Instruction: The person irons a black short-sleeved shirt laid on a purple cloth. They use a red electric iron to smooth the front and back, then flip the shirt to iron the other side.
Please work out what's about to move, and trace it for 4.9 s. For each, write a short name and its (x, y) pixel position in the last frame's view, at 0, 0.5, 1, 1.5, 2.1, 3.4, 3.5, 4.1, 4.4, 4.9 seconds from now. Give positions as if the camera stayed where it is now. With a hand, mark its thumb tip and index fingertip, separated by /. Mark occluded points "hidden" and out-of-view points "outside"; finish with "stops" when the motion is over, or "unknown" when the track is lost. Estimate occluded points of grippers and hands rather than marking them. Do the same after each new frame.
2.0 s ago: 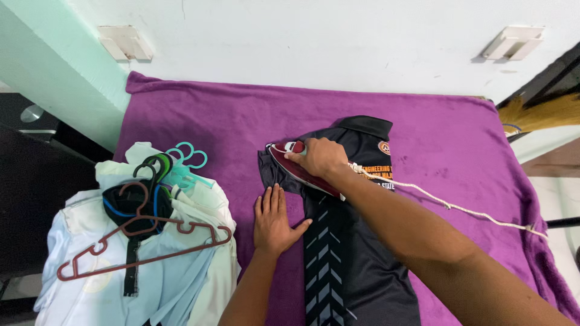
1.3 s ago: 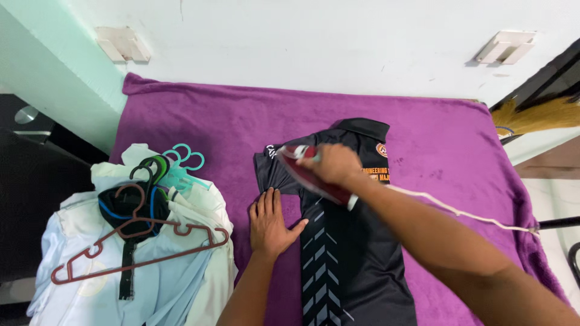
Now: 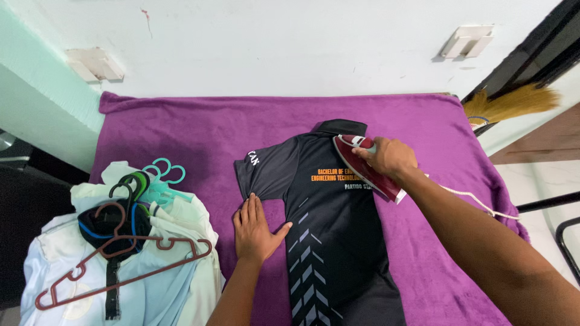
red electric iron: (367, 167) (358, 194) (372, 197) (362, 227) (360, 251) (378, 266) (375, 278) (405, 274) (390, 290) (395, 298)
left hand: (289, 226)/(255, 198) (325, 259)/(296, 215) (325, 262)/(293, 219) (331, 281)/(296, 236) (334, 308)/(300, 263) outside/(295, 296) outside/(295, 295) outside/(317, 309) outside/(307, 309) outside/(293, 321)
right hand: (351, 148)/(374, 148) (343, 194)/(354, 175) (357, 192)/(374, 174) (346, 230)/(359, 203) (346, 257)/(357, 224) (359, 269)/(373, 240) (357, 282)/(371, 252) (386, 272)/(399, 240) (371, 297)/(383, 263) (382, 308)/(386, 273)

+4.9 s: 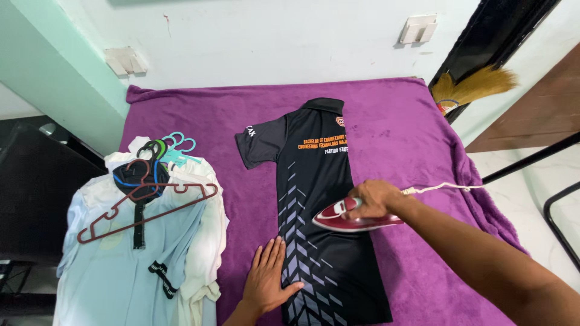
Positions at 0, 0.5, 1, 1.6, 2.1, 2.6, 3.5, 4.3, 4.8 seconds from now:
red electric iron: (357, 216) (351, 215) (338, 230) (342, 235) (333, 255) (339, 256) (353, 258) (360, 263) (375, 242)
left hand: (304, 284)/(280, 241) (303, 286)/(278, 241) (302, 289)/(277, 241) (298, 300)/(279, 246) (296, 300)/(284, 251) (298, 298)/(285, 248) (309, 297)/(294, 247) (303, 306)/(289, 254) (311, 291)/(291, 246)
right hand: (344, 218)/(352, 202) (343, 223)/(346, 205) (334, 237)/(332, 218) (338, 244)/(331, 226) (332, 263)/(327, 243) (339, 264)/(334, 246) (356, 269)/(347, 248) (359, 271)/(353, 256) (357, 242)/(376, 232)

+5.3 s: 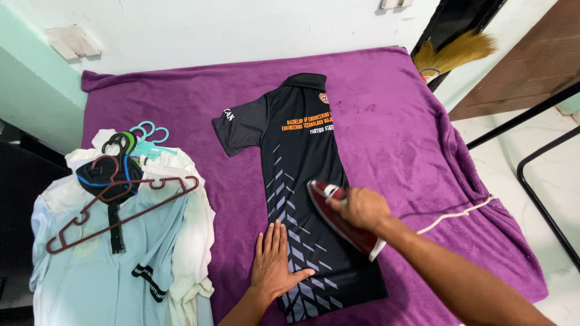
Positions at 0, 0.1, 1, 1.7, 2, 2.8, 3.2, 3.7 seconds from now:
red electric iron: (345, 217) (349, 206) (343, 189) (334, 154) (337, 156) (349, 214) (317, 186) (298, 162)
left hand: (315, 272)/(281, 225) (313, 271)/(278, 224) (308, 228)/(282, 198) (306, 232)/(283, 200) (306, 232)/(284, 200) (303, 240)/(269, 209) (302, 242)/(276, 208) (302, 243)/(269, 209)
right hand: (327, 203)/(350, 200) (334, 189)/(356, 189) (328, 168)/(349, 176) (322, 128)/(340, 134) (324, 132)/(342, 139) (333, 200)/(349, 198) (299, 170)/(320, 169) (277, 142)/(300, 143)

